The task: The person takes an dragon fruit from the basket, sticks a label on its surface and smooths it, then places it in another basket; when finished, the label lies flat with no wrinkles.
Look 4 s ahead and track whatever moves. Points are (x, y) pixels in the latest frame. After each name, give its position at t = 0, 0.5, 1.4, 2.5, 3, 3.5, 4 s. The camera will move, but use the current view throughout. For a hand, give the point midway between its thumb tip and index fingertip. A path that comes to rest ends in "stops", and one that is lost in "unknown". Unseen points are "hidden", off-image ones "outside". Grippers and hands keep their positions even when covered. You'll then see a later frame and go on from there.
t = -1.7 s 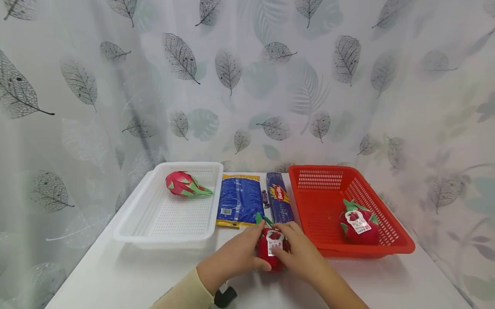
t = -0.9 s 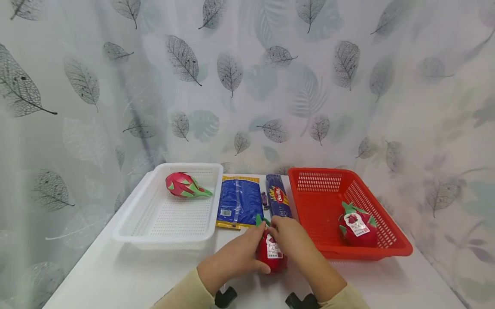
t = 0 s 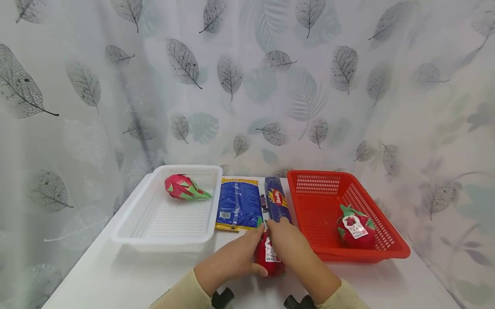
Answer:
pink dragon fruit: (269, 253) (263, 255) (340, 220) (318, 228) stops
left hand: (269, 248) (259, 237) (300, 221) (316, 229) (317, 229) unknown
right hand: (271, 238) (255, 256) (335, 225) (317, 230) (321, 233) stops

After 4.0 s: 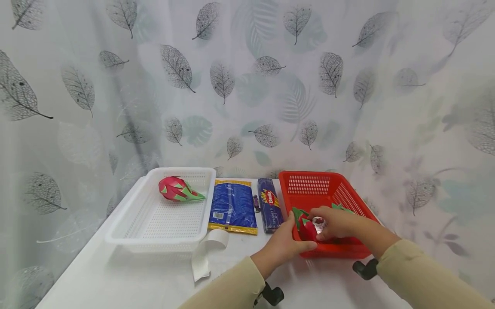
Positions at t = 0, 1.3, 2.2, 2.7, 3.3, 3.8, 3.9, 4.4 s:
pink dragon fruit: (176, 189) (176, 189) (176, 189) (176, 189) (168, 187) (168, 225) (168, 226) (172, 217)
left hand: (306, 225) (306, 226) (136, 218) stops
right hand: (315, 232) (315, 232) (302, 191) (196, 177) (169, 180) (156, 220) (157, 228) (157, 216)

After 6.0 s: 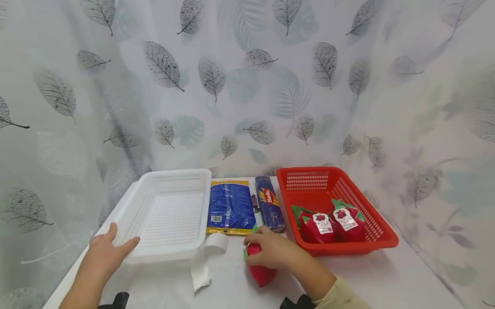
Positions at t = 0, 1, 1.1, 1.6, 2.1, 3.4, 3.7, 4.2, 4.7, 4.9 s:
white label backing strip: (203, 258) (203, 258) (203, 258) (211, 244) (209, 236) (237, 229) (240, 224) (239, 222) (242, 226) (239, 227)
white and red fruit label: hidden hidden hidden hidden hidden (237, 234) (241, 244) (242, 246) (240, 244) (244, 238)
left hand: (124, 232) (152, 236) (170, 251) (218, 272) (211, 282) (239, 228) (244, 232) (246, 236) (245, 233) (241, 233)
right hand: (247, 254) (249, 250) (249, 250) (249, 250) (249, 251) (242, 226) (242, 233) (243, 236) (244, 238) (251, 233)

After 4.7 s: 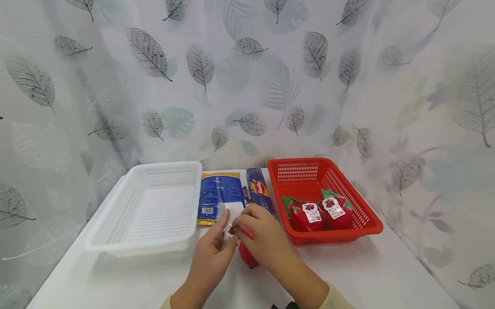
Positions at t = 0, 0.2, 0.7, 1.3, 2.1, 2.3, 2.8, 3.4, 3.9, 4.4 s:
pink dragon fruit: (249, 251) (249, 251) (249, 251) (259, 244) (265, 252) (264, 252) (257, 253) (257, 252) (255, 254) (255, 256)
white label backing strip: (231, 215) (229, 216) (227, 256) (232, 223) stops
white and red fruit label: (230, 234) (234, 228) (259, 223) (270, 231) (268, 245) (263, 250) (258, 249) (258, 246) (257, 250) (255, 249)
left hand: (236, 224) (232, 223) (220, 236) (259, 246) (262, 254) (261, 254) (261, 256) stops
right hand: (234, 228) (240, 223) (267, 214) (275, 221) (268, 234) (260, 241) (252, 247) (253, 246) (253, 240) (256, 234)

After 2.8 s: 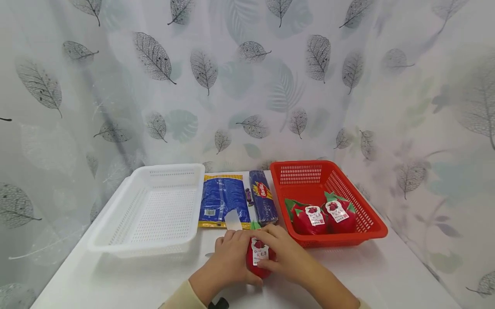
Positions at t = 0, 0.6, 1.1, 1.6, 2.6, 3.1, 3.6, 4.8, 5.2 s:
pink dragon fruit: (259, 256) (259, 255) (257, 257) (257, 259) (257, 261) (256, 263) (275, 276) (300, 185) (300, 186)
white and red fruit label: (260, 251) (260, 249) (259, 253) (258, 252) (256, 253) (258, 251) (286, 275) hidden hidden
left hand: (263, 259) (261, 258) (260, 260) (260, 260) (259, 260) (255, 260) (246, 219) (303, 218) (303, 218)
right hand: (255, 249) (256, 249) (255, 242) (258, 236) (255, 239) (253, 249) (272, 271) (299, 179) (300, 181)

